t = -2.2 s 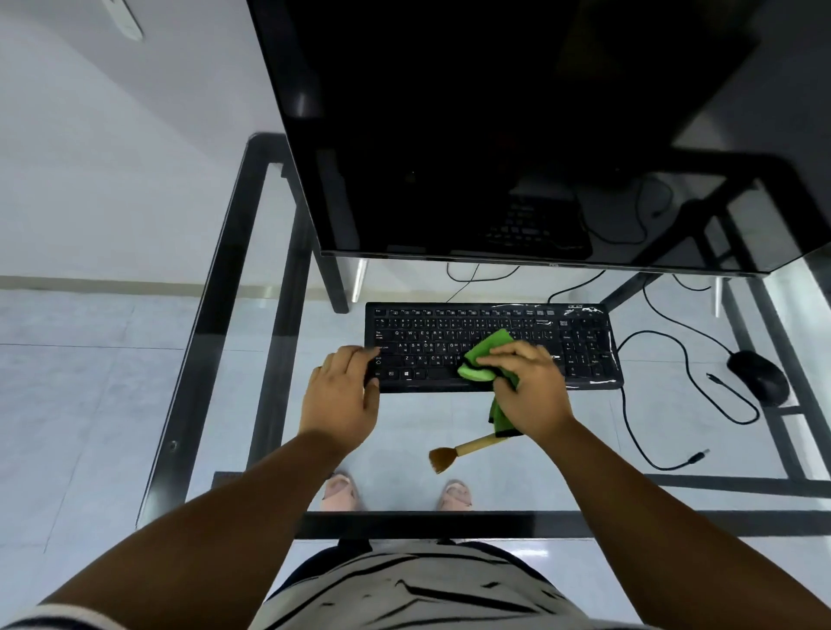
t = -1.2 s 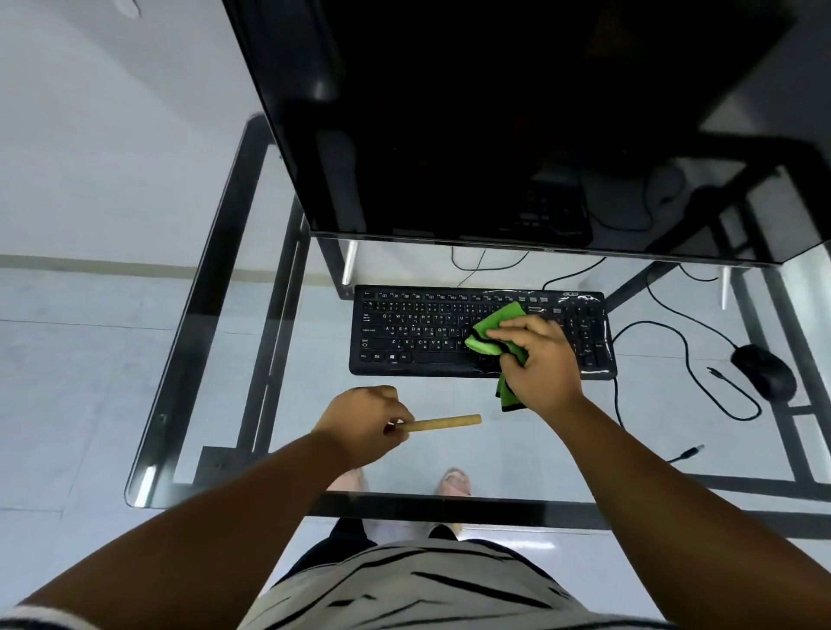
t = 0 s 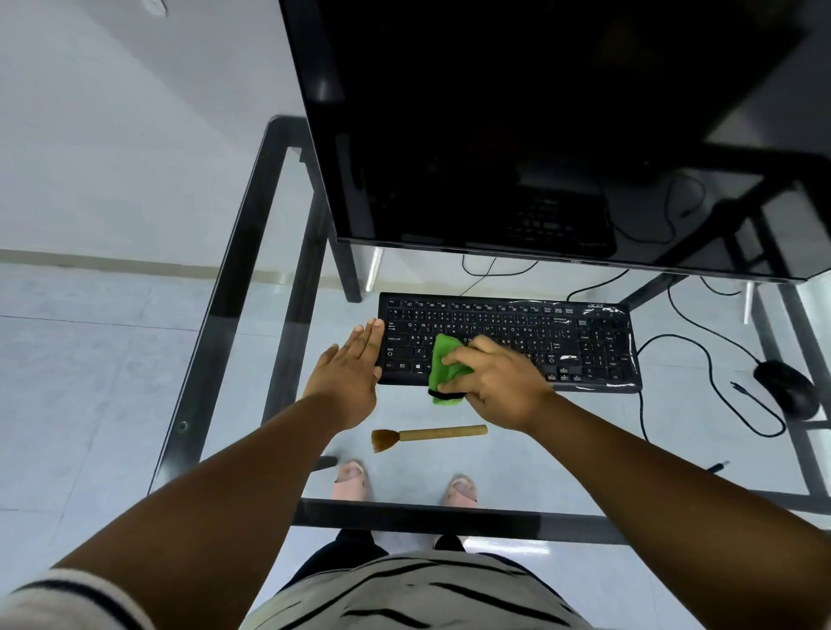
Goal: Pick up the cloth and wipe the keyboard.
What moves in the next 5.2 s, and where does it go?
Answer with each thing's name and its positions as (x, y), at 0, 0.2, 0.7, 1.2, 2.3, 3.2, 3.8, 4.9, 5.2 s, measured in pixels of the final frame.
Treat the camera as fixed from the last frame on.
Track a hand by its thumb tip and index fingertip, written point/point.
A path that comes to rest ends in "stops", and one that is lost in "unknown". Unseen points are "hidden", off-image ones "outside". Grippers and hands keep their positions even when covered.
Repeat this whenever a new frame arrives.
green cloth with black trim: (448, 368) (440, 367) (460, 370) (508, 375) (537, 380) (618, 395) (631, 393) (588, 358) (576, 357)
left hand: (372, 363)/(374, 317) (370, 363)/(373, 318) (372, 362)/(375, 318) (456, 381)/(427, 311) (452, 387)/(428, 309) (473, 386)/(472, 313) (543, 389)/(514, 298) (533, 394)/(506, 298) (534, 394)/(506, 297)
right hand: (468, 388)/(440, 390) (454, 386)/(430, 389) (480, 391)/(450, 392) (529, 404)/(498, 392) (549, 410)/(524, 396) (617, 422)/(599, 398) (636, 417)/(620, 387) (593, 384)/(574, 355) (587, 381)/(562, 360)

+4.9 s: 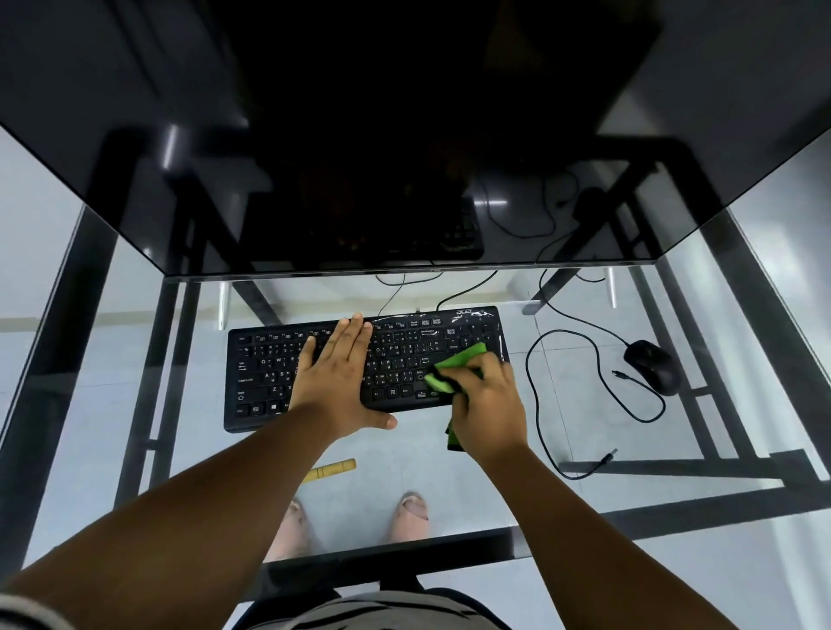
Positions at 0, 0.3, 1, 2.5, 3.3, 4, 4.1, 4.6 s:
green cloth with black trim: (454, 369) (441, 370) (509, 376) (470, 317) (459, 312) (470, 317) (470, 317) (478, 314)
left hand: (401, 416)/(364, 318) (401, 416)/(364, 317) (420, 410)/(378, 313) (403, 412)/(366, 310) (375, 411)/(337, 308) (353, 411)/(314, 309) stops
right hand: (462, 394)/(441, 368) (455, 393)/(428, 375) (514, 396)/(499, 370) (485, 340)/(458, 318) (474, 343)/(448, 312) (482, 344)/(461, 315) (487, 344)/(459, 316) (487, 334)/(467, 307)

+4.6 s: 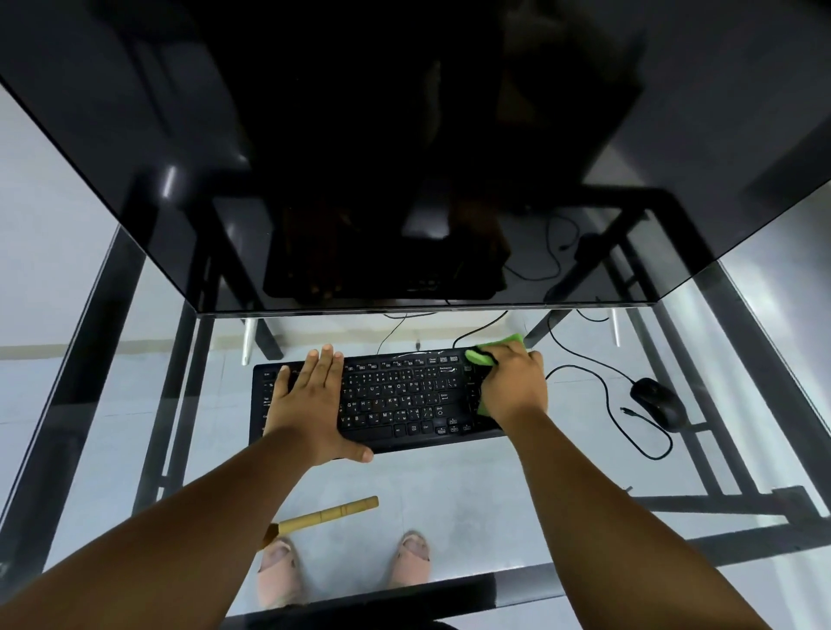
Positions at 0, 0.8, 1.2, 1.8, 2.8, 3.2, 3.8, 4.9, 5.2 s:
green cloth with black trim: (493, 352) (464, 345) (379, 352) (370, 347) (345, 342) (372, 338) (378, 337) (483, 347) (491, 346)
left hand: (376, 447)/(335, 347) (350, 456)/(315, 349) (349, 454)/(312, 349) (323, 452)/(286, 348) (300, 451)/(259, 351) (300, 452)/(259, 352) (300, 451)/(259, 351) (385, 451)/(358, 353) (384, 451)/(359, 353)
right hand: (503, 371)/(482, 345) (470, 376)/(459, 341) (391, 383)/(372, 342) (380, 383)/(363, 336) (341, 363)/(337, 340) (381, 377)/(367, 342) (392, 376)/(368, 340) (489, 386)/(470, 348) (490, 389)/(474, 343)

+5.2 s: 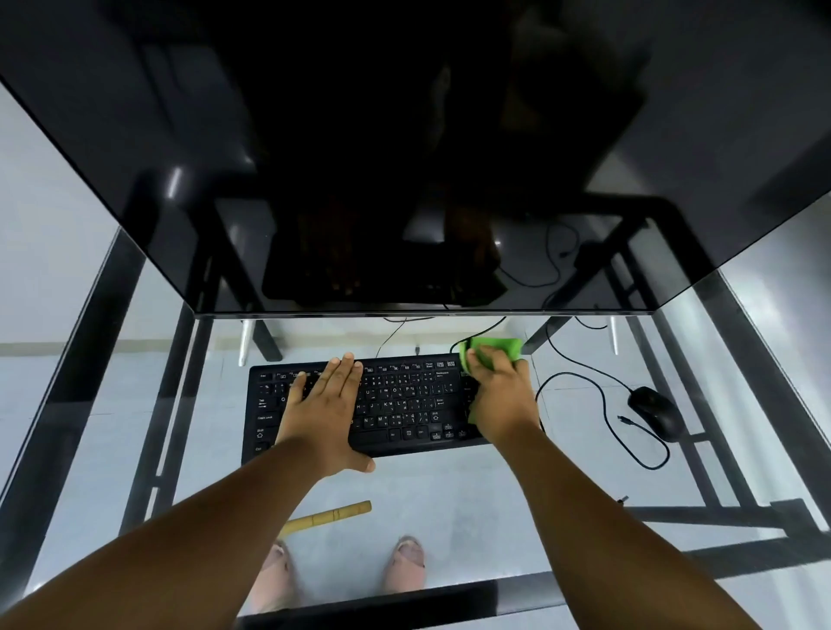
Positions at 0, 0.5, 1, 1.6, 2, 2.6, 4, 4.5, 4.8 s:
green cloth with black trim: (488, 352) (447, 393) (450, 404) (491, 386) (507, 368) (476, 350) (520, 357) (510, 408) (500, 420)
left hand: (378, 455)/(355, 356) (379, 457)/(346, 360) (379, 458)/(346, 361) (380, 456)/(348, 360) (402, 453)/(373, 357) (400, 452)/(373, 355) (403, 452)/(374, 354) (399, 452)/(362, 364) (364, 454)/(326, 371)
right hand: (486, 395)/(471, 348) (465, 427)/(433, 408) (472, 445)/(436, 425) (493, 425)/(472, 392) (504, 394)/(500, 361) (491, 389)/(462, 348) (519, 397)/(503, 354) (525, 444)/(498, 414) (524, 455)/(496, 443)

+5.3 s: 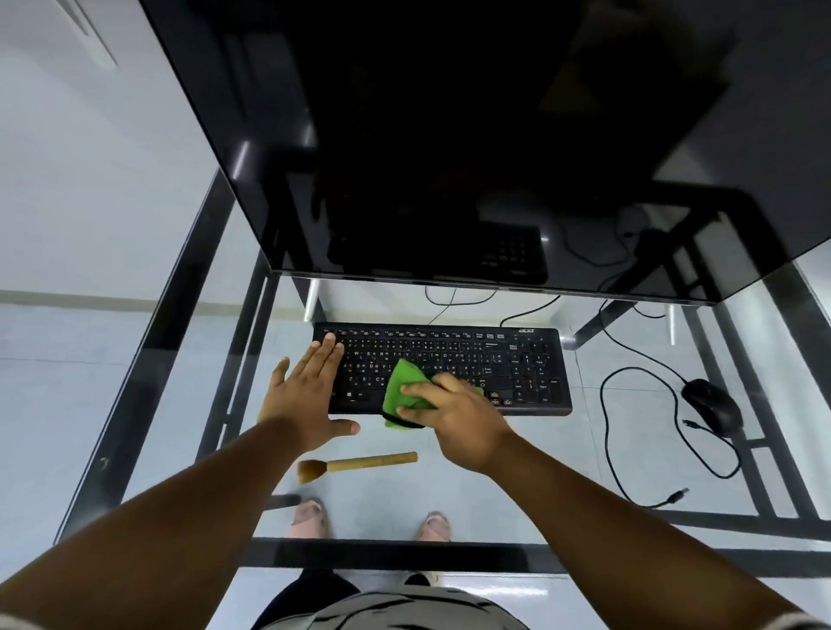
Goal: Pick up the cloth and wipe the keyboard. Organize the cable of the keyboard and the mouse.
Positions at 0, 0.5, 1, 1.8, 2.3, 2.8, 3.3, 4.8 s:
green cloth with black trim: (408, 394) (533, 405) (561, 430) (436, 390) (295, 412) (353, 460) (377, 478) (381, 445)
wooden-handled brush: (358, 464) (358, 464) (358, 464) (358, 464) (362, 460) (448, 460) (429, 473) (430, 477)
black keyboard: (439, 369) (439, 369) (439, 369) (439, 369) (439, 369) (439, 369) (439, 369) (451, 335)
left hand: (363, 419)/(336, 337) (369, 403)/(344, 341) (393, 388)/(387, 351) (416, 374)/(421, 368) (292, 375)/(303, 365) (346, 432)/(358, 413) (370, 454)/(361, 444) (368, 363)/(354, 320)
right hand: (439, 423)/(399, 411) (555, 438)/(522, 420) (564, 422)/(585, 432) (455, 380)/(450, 352) (353, 474)/(356, 445) (441, 472)/(452, 474) (420, 482)/(435, 481) (517, 386)/(538, 325)

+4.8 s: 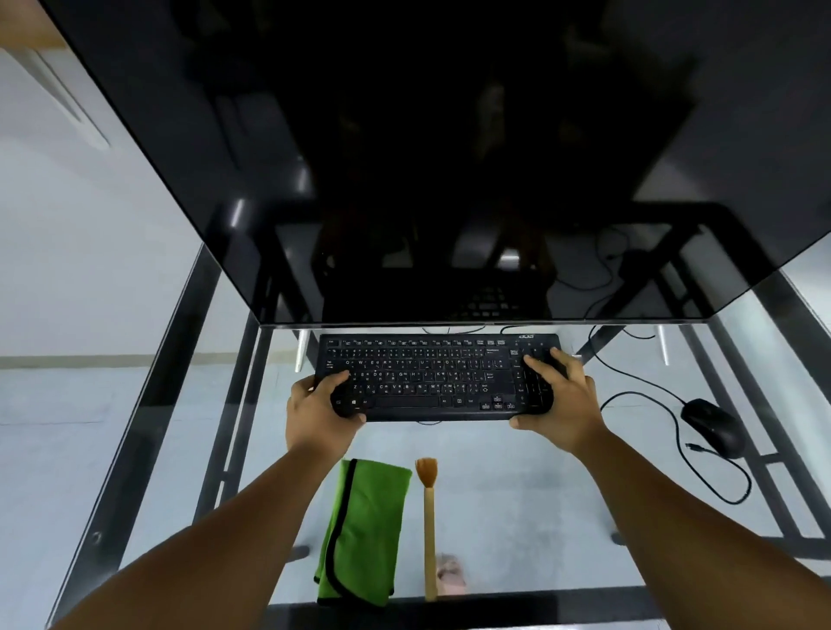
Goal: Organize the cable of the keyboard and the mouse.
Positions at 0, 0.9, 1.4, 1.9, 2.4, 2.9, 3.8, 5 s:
black keyboard: (440, 377) (436, 360) (447, 362) stops
black wired mouse: (714, 427) (714, 427) (714, 427) (707, 417) (682, 370) (645, 341) (650, 351) (650, 351)
black USB cable: (619, 394) (619, 394) (619, 394) (619, 394) (619, 394) (619, 394) (605, 409) (538, 364)
left hand: (358, 412)/(342, 370) (361, 390)/(345, 352) (419, 388)/(397, 347) (552, 397)/(523, 356) (548, 386)/(519, 347) (532, 388)/(508, 347) (524, 402)/(507, 372) (412, 280)/(447, 265)
right hand: (511, 424)/(527, 359) (503, 397)/(521, 340) (558, 385)/(578, 348) (697, 422)/(702, 380) (665, 381)/(683, 365) (622, 348)/(651, 346) (608, 411)/(609, 413) (527, 360)/(524, 372)

